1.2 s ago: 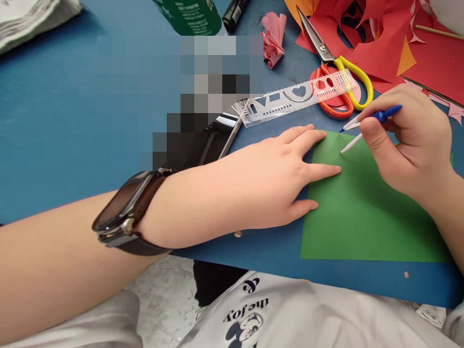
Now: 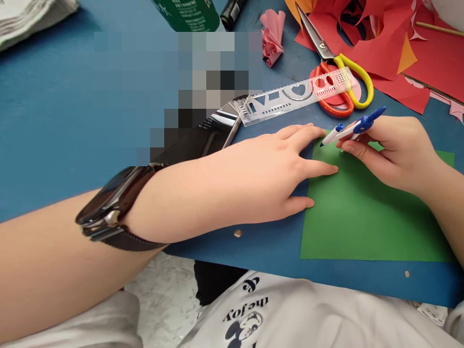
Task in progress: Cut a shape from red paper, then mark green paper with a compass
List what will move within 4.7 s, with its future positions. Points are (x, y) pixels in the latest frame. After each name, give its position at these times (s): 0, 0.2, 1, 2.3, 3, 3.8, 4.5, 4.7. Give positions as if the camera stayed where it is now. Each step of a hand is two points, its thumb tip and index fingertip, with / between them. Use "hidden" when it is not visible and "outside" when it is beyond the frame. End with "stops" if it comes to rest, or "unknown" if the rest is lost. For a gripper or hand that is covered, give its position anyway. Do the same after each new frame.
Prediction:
blue and white drawing compass: (355, 126) (354, 126) (358, 122) (350, 125) (347, 124) stops
right hand: (344, 144)/(340, 149) (343, 144)/(341, 151) (345, 140)/(341, 149) (338, 143)/(335, 150) (336, 140)/(335, 152) stops

